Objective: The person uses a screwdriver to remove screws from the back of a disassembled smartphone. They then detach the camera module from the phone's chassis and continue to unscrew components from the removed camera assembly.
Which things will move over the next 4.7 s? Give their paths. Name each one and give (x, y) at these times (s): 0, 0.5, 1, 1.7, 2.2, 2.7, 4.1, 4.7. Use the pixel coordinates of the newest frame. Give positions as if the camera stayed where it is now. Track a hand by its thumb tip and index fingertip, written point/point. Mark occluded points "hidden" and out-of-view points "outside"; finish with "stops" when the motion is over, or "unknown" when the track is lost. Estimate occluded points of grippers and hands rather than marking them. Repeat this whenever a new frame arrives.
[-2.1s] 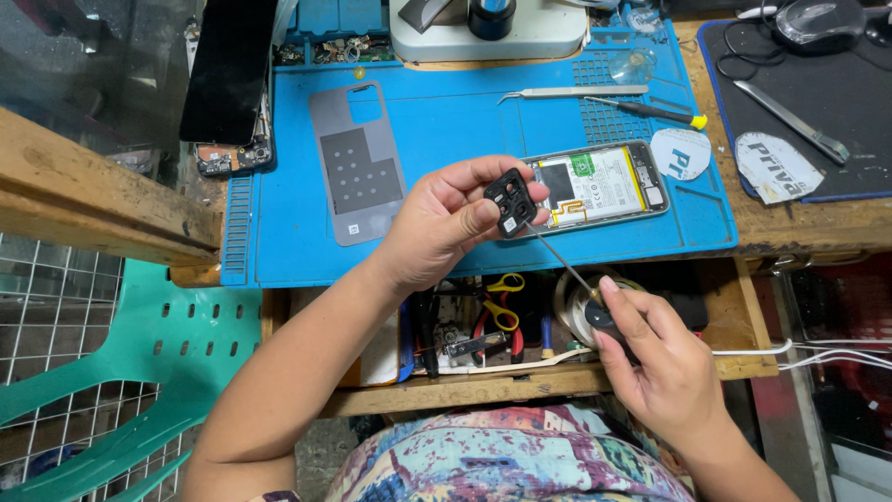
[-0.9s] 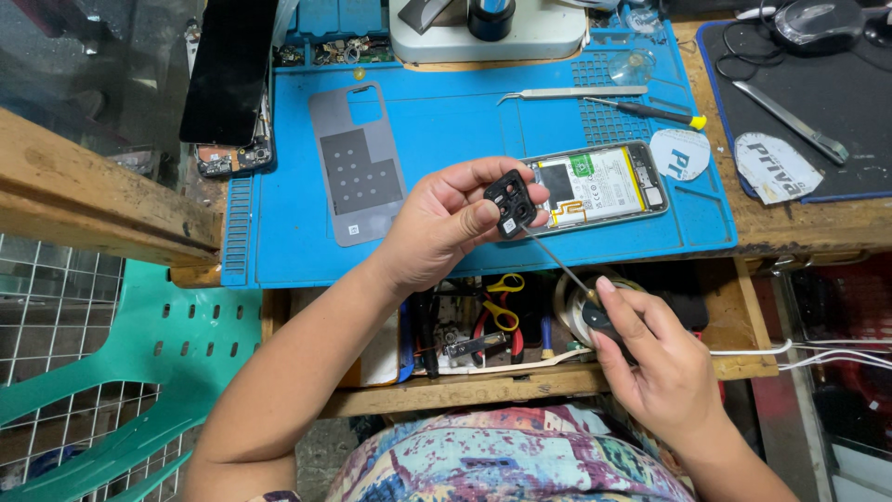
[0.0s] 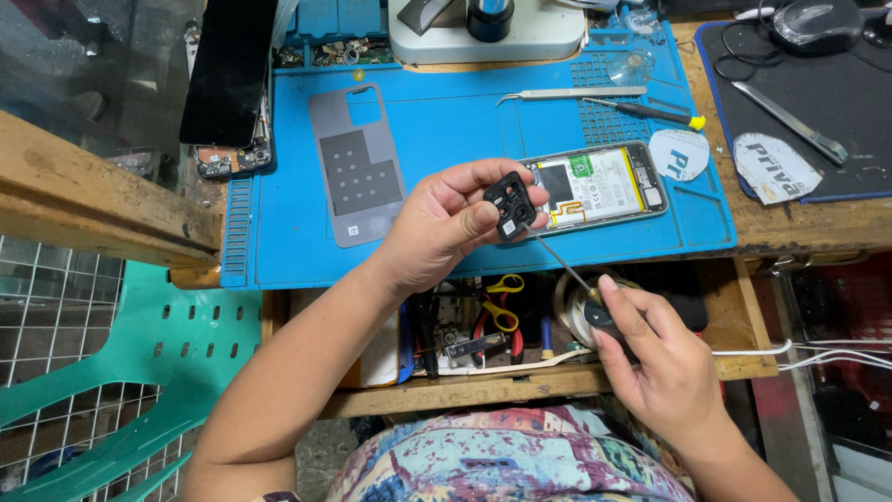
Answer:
black electric screwdriver with long thin bit: (599, 311) (601, 311) (595, 314) (595, 314) (597, 312) (600, 311) (625, 307) (618, 317)
right hand: (598, 331)/(605, 279) (598, 331)/(606, 279) (593, 332)/(599, 280) (593, 333)/(602, 280) (596, 332)/(604, 278) (598, 332)/(606, 280) (619, 323)/(634, 270) (611, 344)/(627, 271)

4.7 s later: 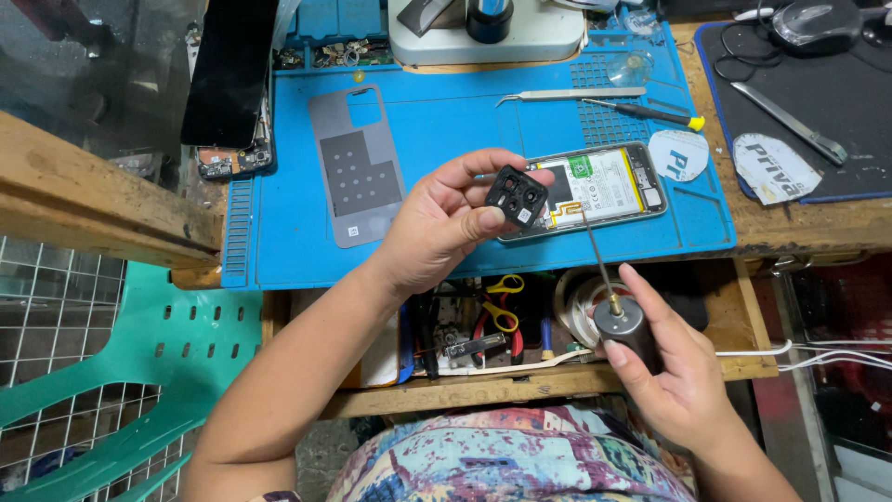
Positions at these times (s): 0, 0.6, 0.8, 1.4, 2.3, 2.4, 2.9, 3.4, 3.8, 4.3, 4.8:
black electric screwdriver with long thin bit: (619, 318) (605, 307) (599, 306) (600, 305) (596, 304) (597, 304) (603, 303) (590, 305) stops
left hand: (499, 214)/(522, 163) (510, 211)/(515, 170) (512, 213)/(508, 179) (515, 212)/(531, 161) stops
right hand: (612, 344)/(627, 272) (600, 328)/(607, 270) (598, 327)/(601, 274) (596, 325)/(603, 272) (593, 323)/(599, 271) (594, 323)/(601, 270) (600, 323)/(606, 271) (588, 324)/(593, 271) stops

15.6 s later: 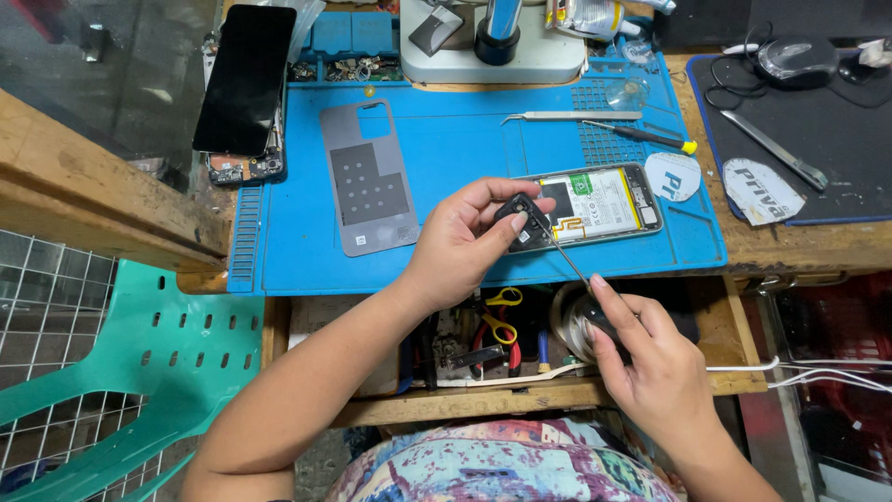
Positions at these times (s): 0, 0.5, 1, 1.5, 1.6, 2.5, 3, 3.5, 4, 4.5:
black phone camera module cover: (525, 220) (526, 222) (525, 223) (523, 221) (520, 218) (527, 222) (524, 218) (561, 260) (565, 264) (571, 276)
black electric screwdriver with long thin bit: (595, 311) (596, 311) (595, 312) (610, 310) (600, 314) (611, 308) (632, 307) (571, 341) (574, 344) (586, 343)
left hand: (521, 220)/(536, 193) (523, 223)/(539, 194) (522, 221)/(541, 191) (521, 217)/(539, 180) (520, 218)/(539, 179) (526, 225)/(544, 195) (522, 219)/(541, 184) (577, 302)/(591, 288) (590, 313)/(592, 304) (596, 326)/(597, 318)
right hand: (594, 330)/(595, 278) (594, 330)/(596, 277) (590, 331)/(595, 279) (597, 327)/(610, 274) (592, 334)/(600, 281) (605, 328)/(607, 280) (624, 328)/(641, 275) (566, 360)/(567, 309) (644, 292)/(630, 261) (647, 302)/(632, 277)

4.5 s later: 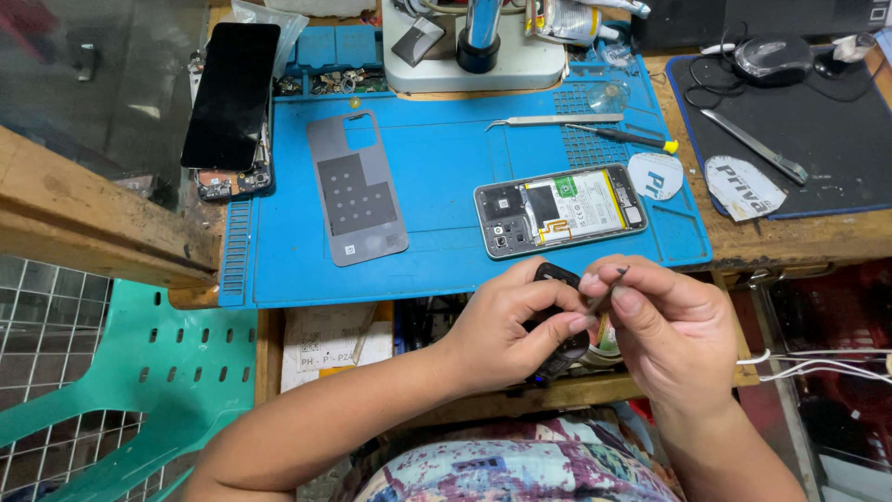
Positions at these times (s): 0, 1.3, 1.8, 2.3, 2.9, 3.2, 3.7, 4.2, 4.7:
black phone camera module cover: (555, 278) (555, 282) (558, 285) (560, 289) (561, 280) (564, 281) (570, 288) (579, 298) (567, 285)
black electric screwdriver with long thin bit: (571, 343) (576, 344) (577, 347) (580, 349) (581, 343) (577, 345) (583, 360) (585, 367) (578, 356)
left hand: (580, 326)/(581, 318) (581, 323)/(581, 308) (579, 330)/(582, 319) (585, 333)/(587, 319) (583, 321)/(589, 313) (584, 326)/(592, 321) (589, 335)/(598, 334) (600, 349)/(609, 349) (591, 330)/(599, 327)
right hand: (628, 300)/(613, 276) (622, 294)/(607, 281) (632, 287)/(613, 283) (657, 291)/(636, 280) (755, 289)/(744, 293) (628, 304)/(625, 285) (644, 302)/(625, 298) (706, 289)/(681, 293) (887, 246)/(855, 255)

